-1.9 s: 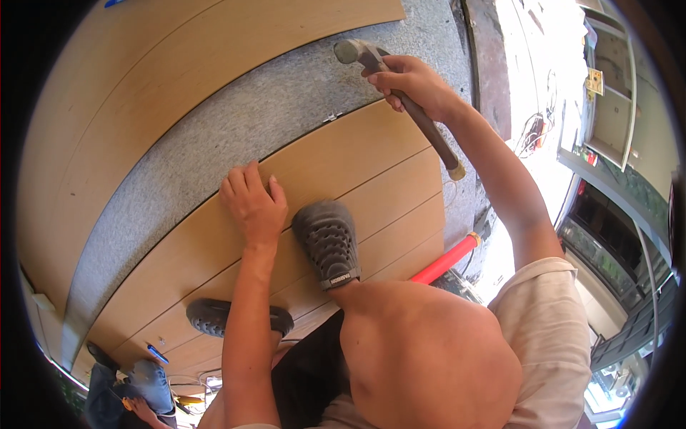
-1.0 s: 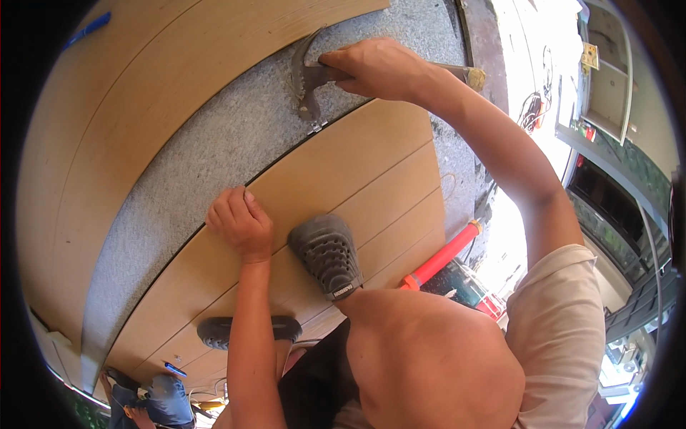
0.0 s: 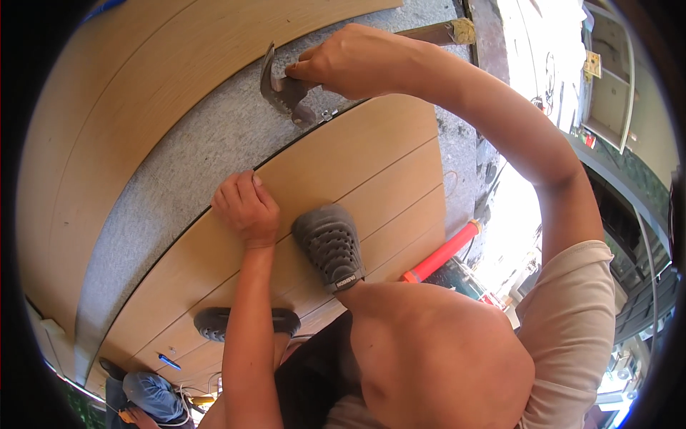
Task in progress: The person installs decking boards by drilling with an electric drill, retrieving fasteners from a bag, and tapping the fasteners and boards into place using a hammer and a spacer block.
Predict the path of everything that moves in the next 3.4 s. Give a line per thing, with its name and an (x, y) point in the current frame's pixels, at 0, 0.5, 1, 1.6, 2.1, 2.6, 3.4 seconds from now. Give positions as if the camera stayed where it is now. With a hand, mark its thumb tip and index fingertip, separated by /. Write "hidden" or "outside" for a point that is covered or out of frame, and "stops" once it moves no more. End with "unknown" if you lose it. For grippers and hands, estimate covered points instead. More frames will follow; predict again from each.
claw hammer: (348, 62) (349, 56) (374, 35) (422, 31) (417, 23) (437, 59) (630, 217)
left hand: (256, 177)/(251, 171) (253, 177)/(250, 168) (245, 181)/(243, 168) (196, 300)/(190, 303) (301, 355)/(299, 354) (252, 339)/(246, 334) outside
right hand: (326, 76)/(302, 68) (327, 89)/(299, 83) (367, 55)/(356, 38) (415, 41)/(422, 26) (398, 18)/(400, 14) (391, 44)/(400, 52) outside

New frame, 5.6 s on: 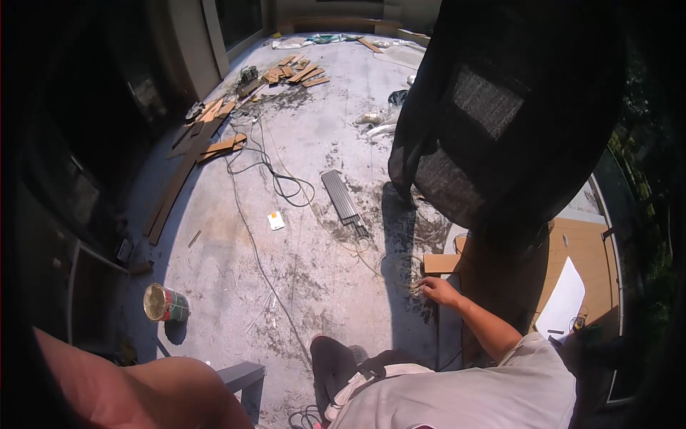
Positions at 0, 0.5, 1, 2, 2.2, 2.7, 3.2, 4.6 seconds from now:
right hand: (427, 290)/(426, 289) (395, 253)/(397, 257) (361, 194)/(361, 199) (353, 111)/(352, 114) (370, 87)/(369, 88) (374, 63)/(373, 64) (374, 65)/(375, 65) (334, 38)/(334, 38)

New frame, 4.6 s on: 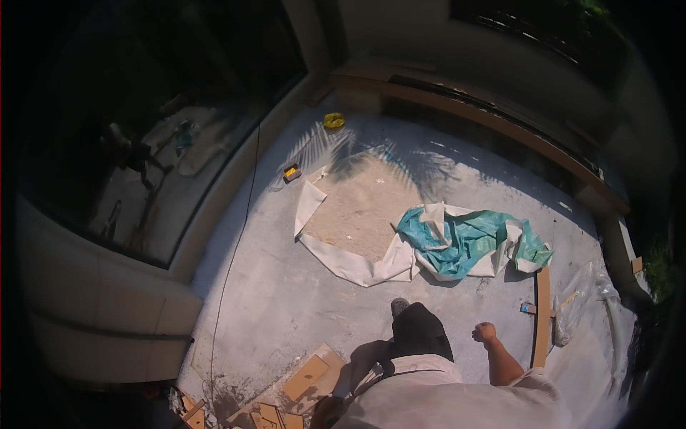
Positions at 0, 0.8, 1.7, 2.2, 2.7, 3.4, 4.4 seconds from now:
yellow plastic bag: (333, 121) (333, 121) (333, 121) (322, 116) (281, 100) (249, 147) (271, 383)
left hand: (328, 397)/(329, 398) (248, 236)/(251, 240) (309, 171)/(312, 175) (322, 168)/(325, 171) (298, 157)/(299, 161) (259, 167)/(253, 173) (285, 372)/(289, 387)
right hand: (464, 328)/(463, 329) (375, 198)/(378, 202) (335, 136)/(335, 136) (326, 128)/(326, 129) (297, 110)/(293, 111) (261, 138)/(264, 145) (292, 381)/(297, 388)

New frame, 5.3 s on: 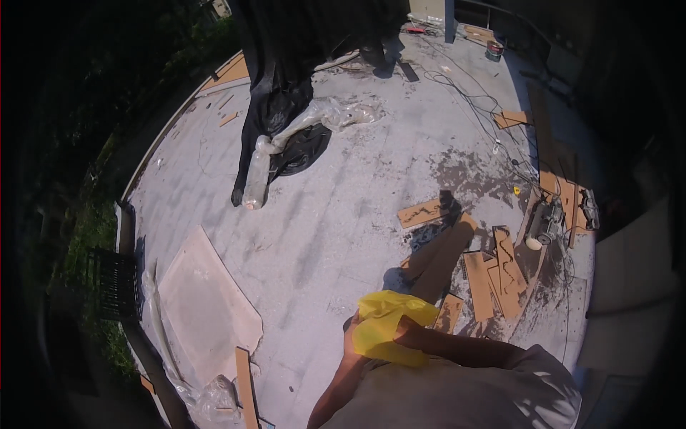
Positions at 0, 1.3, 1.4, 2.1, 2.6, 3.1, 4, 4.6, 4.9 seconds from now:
yellow plastic bag: (391, 326) (418, 73) (424, 69) (447, 38) (438, 23) (431, 12) (399, 6) (387, 2) (382, 2)
bundle of green wall plugs: hidden (440, 44) (444, 47) (475, 54) (461, 22) (458, 28) hidden hidden hidden
left hand: (361, 315)/(376, 307) (411, 68)/(418, 74) (417, 64)/(423, 70) (442, 34)/(445, 39) unknown
right hand: (379, 339)/(375, 323) (439, 45)/(442, 43) (443, 49)/(445, 46) (477, 52)/(477, 54) (461, 21)/(460, 22) (458, 26)/(457, 28) (413, 8)/(413, 9) (402, 3)/(402, 4) (395, 4)/(395, 5)

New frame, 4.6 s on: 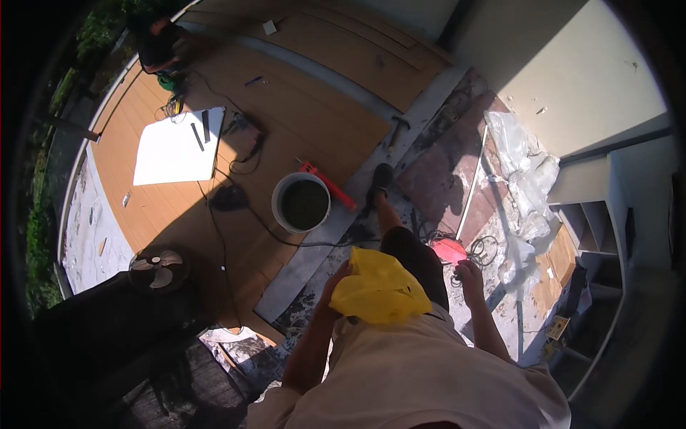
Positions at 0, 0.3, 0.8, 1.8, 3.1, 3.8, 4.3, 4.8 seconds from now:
yellow plastic bag: (378, 289) (374, 226) (339, 125) (285, 81) (294, 88) stops
bundle of green wall plugs: hidden hidden hidden hidden (366, 88) (360, 89) (351, 92) (341, 89)
left hand: (348, 266)/(358, 258) (340, 201)/(351, 200) (314, 97)/(325, 107) (296, 71)/(298, 76) (361, 91)/(366, 89) (357, 92)/(361, 91) (351, 91)/(353, 94) (340, 87)/(345, 89)
right hand: (461, 266)/(457, 263) (452, 178)/(448, 178) (447, 143)/(444, 147) (374, 98)/(374, 100) (366, 92)/(369, 90) (361, 94)/(363, 93) (357, 97)/(356, 98) (346, 96)/(346, 95)

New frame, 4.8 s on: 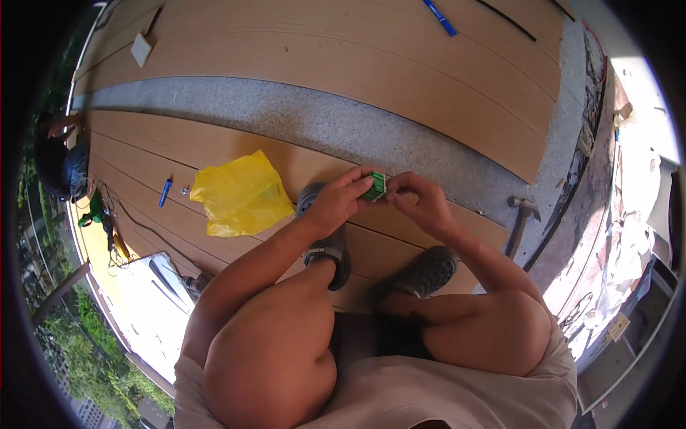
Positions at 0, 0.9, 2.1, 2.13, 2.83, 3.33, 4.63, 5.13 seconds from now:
claw hammer: (519, 225) (519, 225) (519, 225) (519, 225) (519, 225) (521, 239) (471, 235) (469, 235)
bundle of green wall plugs: (374, 187) (255, 207) hidden hidden (264, 207) stops
single green wall plug: hidden (482, 208) hidden hidden (441, 196) (441, 196) hidden hidden
small metal decking clip: (185, 191) hidden (280, 187) (281, 187) hidden hidden (444, 197) (443, 198)
left hand: (370, 179)/(384, 173) (287, 225)/(291, 217) (308, 189)/(307, 181) (308, 189)/(308, 180) (305, 187)/(313, 179) (451, 195)/(460, 196) (447, 200)/(449, 197) (446, 199)/(449, 194)
right hand: (393, 196)/(393, 185) (488, 216)/(490, 212) (455, 204)/(455, 202) (454, 204)/(455, 202) (513, 246)/(526, 241) (511, 251)/(511, 250) (456, 254)/(464, 247) (454, 254)/(464, 245)

